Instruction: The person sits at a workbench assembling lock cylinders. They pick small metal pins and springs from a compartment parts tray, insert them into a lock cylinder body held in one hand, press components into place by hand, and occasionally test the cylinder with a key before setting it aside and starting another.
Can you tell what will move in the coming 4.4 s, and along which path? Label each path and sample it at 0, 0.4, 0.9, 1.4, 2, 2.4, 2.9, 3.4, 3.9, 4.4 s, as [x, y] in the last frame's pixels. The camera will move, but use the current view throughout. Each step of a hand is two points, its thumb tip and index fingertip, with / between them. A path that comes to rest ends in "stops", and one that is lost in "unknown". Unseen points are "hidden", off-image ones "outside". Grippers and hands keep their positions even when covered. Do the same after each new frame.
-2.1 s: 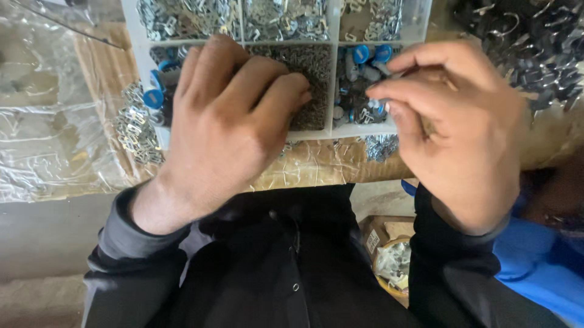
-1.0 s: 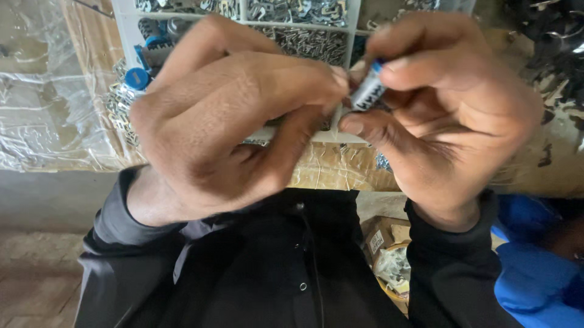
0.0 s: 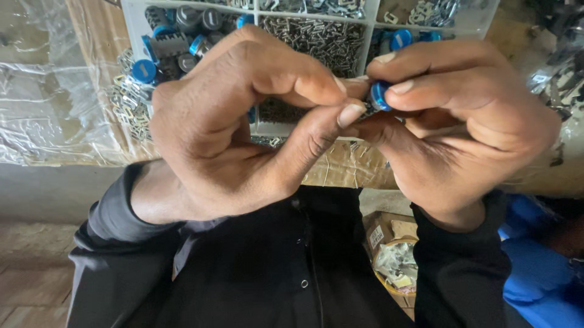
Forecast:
grey lock cylinder with blue cap: [377, 97] [365, 91] [375, 81] [359, 88] [372, 92] [362, 95] [379, 70] [361, 98] [376, 82] [372, 87]
left hand: [340, 113]/[320, 88] [353, 104]/[349, 81] [324, 100]/[322, 79] [330, 109]/[302, 100] [330, 103]/[295, 88] [343, 109]/[308, 95] [313, 79]/[331, 63] [337, 105]/[317, 91] [321, 78]/[325, 58] [327, 100]/[307, 86]
right hand: [360, 115]/[395, 84] [361, 110]/[385, 96] [372, 99]/[405, 47] [361, 111]/[379, 83] [358, 122]/[391, 77] [355, 107]/[384, 83] [375, 98]/[409, 44] [360, 119]/[376, 91] [357, 101]/[390, 52] [361, 118]/[393, 67]

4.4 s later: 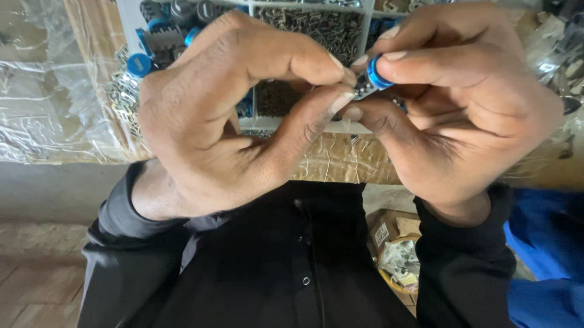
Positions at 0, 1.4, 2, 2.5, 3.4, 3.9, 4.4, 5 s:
grey lock cylinder with blue cap: [372, 78] [373, 77] [359, 95] [375, 74] [383, 64] [377, 82] [351, 101] [378, 70]
left hand: [326, 92]/[304, 77] [331, 91]/[301, 72] [360, 109]/[316, 79] [331, 92]/[305, 68] [325, 60]/[335, 44] [331, 100]/[308, 76] [338, 115]/[305, 78] [319, 77]/[330, 49]
right hand: [361, 111]/[393, 57] [364, 115]/[397, 60] [354, 107]/[380, 77] [361, 99]/[401, 43] [369, 92]/[419, 31] [363, 113]/[399, 63] [360, 113]/[373, 90] [362, 90]/[403, 31]

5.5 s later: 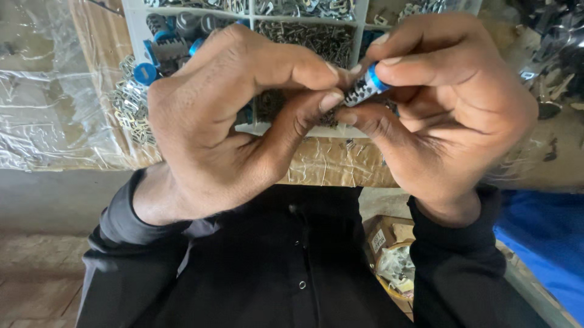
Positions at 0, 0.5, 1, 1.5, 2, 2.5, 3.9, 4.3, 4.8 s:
grey lock cylinder with blue cap: [365, 87] [358, 97] [377, 70] [370, 76] [364, 100] [380, 66] [371, 71] [361, 90] [351, 87]
left hand: [324, 92]/[311, 84] [330, 95]/[301, 91] [317, 74]/[312, 62] [341, 77]/[332, 61] [331, 104]/[310, 102] [319, 79]/[315, 66] [318, 70]/[324, 58] [324, 97]/[311, 90] [331, 104]/[305, 71]
right hand: [356, 112]/[389, 66] [342, 123]/[375, 90] [357, 89]/[397, 40] [361, 96]/[399, 50] [349, 122]/[381, 87] [362, 92]/[405, 42] [359, 97]/[397, 50] [352, 110]/[380, 73] [352, 106]/[370, 61]

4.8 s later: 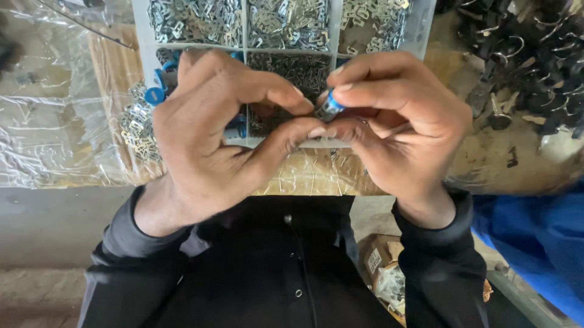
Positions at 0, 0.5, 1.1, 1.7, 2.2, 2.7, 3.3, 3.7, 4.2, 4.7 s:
grey lock cylinder with blue cap: [329, 107] [362, 71] [408, 119] [350, 232] [373, 211] [365, 216] [479, 218] [438, 188] [274, 247] [307, 227]
pair of black-headed keys on a ring: hidden hidden hidden hidden outside outside [421, 189] [400, 167] stops
left hand: [312, 121]/[289, 94] outside/[411, 319] [264, 292]/[291, 225] outside outside outside [390, 196]/[407, 188] [284, 194]/[294, 186] [225, 206]/[238, 186] [229, 205]/[233, 196]
right hand: [331, 123]/[343, 85] [351, 90]/[379, 47] [396, 155]/[428, 113] [348, 251]/[363, 225] [367, 225]/[383, 205] [357, 228]/[378, 204] [461, 228]/[503, 212] [428, 204]/[461, 182] [281, 260]/[281, 217] [301, 251]/[315, 217]

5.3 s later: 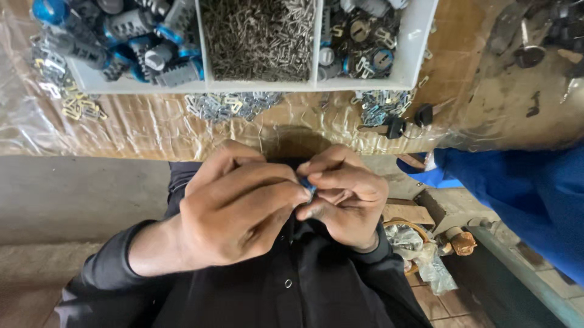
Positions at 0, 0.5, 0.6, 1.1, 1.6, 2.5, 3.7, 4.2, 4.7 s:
grey lock cylinder with blue cap: [308, 188] [257, 203] [251, 193] [252, 192] [327, 202] [307, 191] [376, 209] [379, 206] [336, 198]
left hand: [290, 195]/[299, 190] [231, 211]/[226, 205] [219, 206]/[217, 200] [188, 168]/[157, 129] [217, 176]/[212, 174] [302, 191]/[303, 186] [346, 139]/[367, 93] [318, 166]/[337, 138] [291, 171]/[307, 162]
right hand: [305, 207]/[313, 178] [261, 222]/[261, 190] [257, 218]/[253, 187] [252, 213]/[251, 177] [321, 223]/[334, 183] [303, 213]/[312, 179] [373, 230]/[388, 196] [373, 226]/[390, 194] [331, 216]/[344, 183]

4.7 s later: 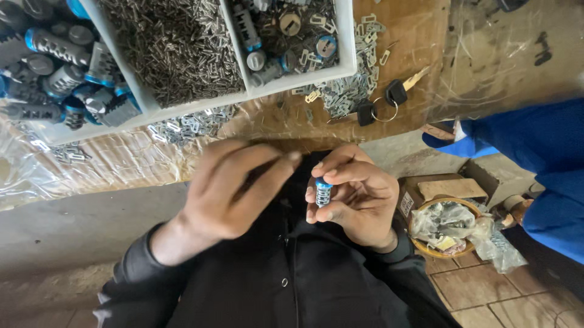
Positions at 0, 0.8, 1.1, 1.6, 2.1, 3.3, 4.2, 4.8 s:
grey lock cylinder with blue cap: [323, 192] [321, 204] [309, 235] [321, 190] [290, 193] [313, 208] [301, 214] [290, 197]
left hand: [273, 172]/[282, 161] [307, 211]/[312, 206] [303, 232]/[306, 205] [263, 175]/[260, 165] [267, 209]/[264, 202] [251, 164]/[242, 127] [253, 174]/[254, 156] [262, 205]/[257, 209]
right hand: [322, 211]/[328, 175] [323, 225]/[325, 191] [311, 250]/[305, 217] [322, 210]/[330, 172] [293, 214]/[294, 178] [314, 237]/[315, 190] [299, 238]/[307, 201] [290, 218]/[296, 183]

